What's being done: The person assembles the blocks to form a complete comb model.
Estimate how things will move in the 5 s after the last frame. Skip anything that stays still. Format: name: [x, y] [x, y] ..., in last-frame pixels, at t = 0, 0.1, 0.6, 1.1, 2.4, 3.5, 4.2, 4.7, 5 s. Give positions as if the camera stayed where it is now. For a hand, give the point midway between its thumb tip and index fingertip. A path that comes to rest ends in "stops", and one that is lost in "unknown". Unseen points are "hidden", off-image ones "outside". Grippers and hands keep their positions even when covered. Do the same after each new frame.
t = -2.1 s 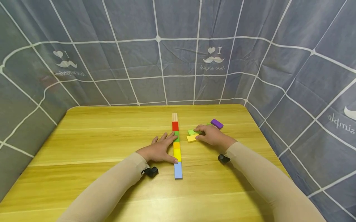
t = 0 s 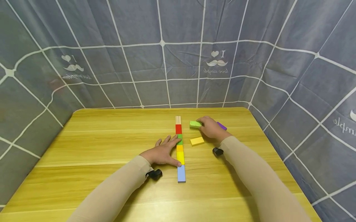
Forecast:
light green block: [196, 125] [195, 123] [193, 118] [189, 116] [186, 118] stops
right hand: [195, 124] [195, 123] [192, 117] [189, 116] [186, 117] [187, 118] [187, 119] [188, 118] [193, 116]

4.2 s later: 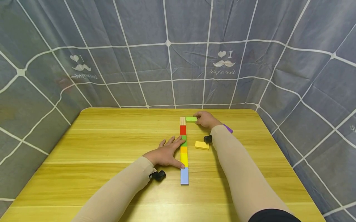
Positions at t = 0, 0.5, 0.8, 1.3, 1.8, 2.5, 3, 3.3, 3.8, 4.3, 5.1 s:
right hand: [192, 120] [193, 119] [198, 117] [210, 118] [223, 125] [225, 130] stops

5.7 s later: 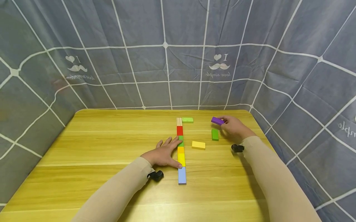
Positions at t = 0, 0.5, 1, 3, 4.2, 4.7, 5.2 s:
purple block: [218, 121] [204, 122] [195, 125] [190, 127] stops
right hand: [217, 123] [202, 122] [193, 124] [190, 128] [189, 127] [190, 126] [194, 128]

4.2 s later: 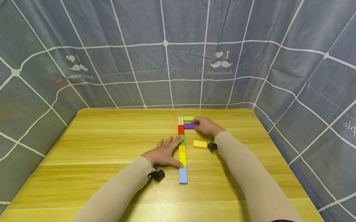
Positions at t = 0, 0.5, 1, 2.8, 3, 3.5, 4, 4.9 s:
right hand: [190, 127] [191, 125] [195, 128] [199, 146] stops

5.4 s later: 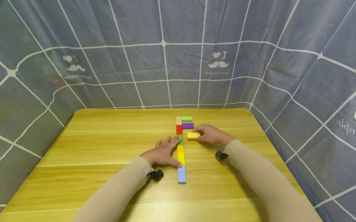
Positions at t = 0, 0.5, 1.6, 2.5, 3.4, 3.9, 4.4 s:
right hand: [192, 136] [188, 135] [187, 135] [187, 136] [210, 126] [211, 130] [212, 131]

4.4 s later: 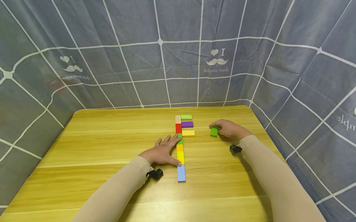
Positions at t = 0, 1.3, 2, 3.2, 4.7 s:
dark green block: [214, 131] [213, 133] [203, 137] [192, 143] [189, 144]
right hand: [211, 129] [211, 134] [202, 139] [191, 145] [189, 147]

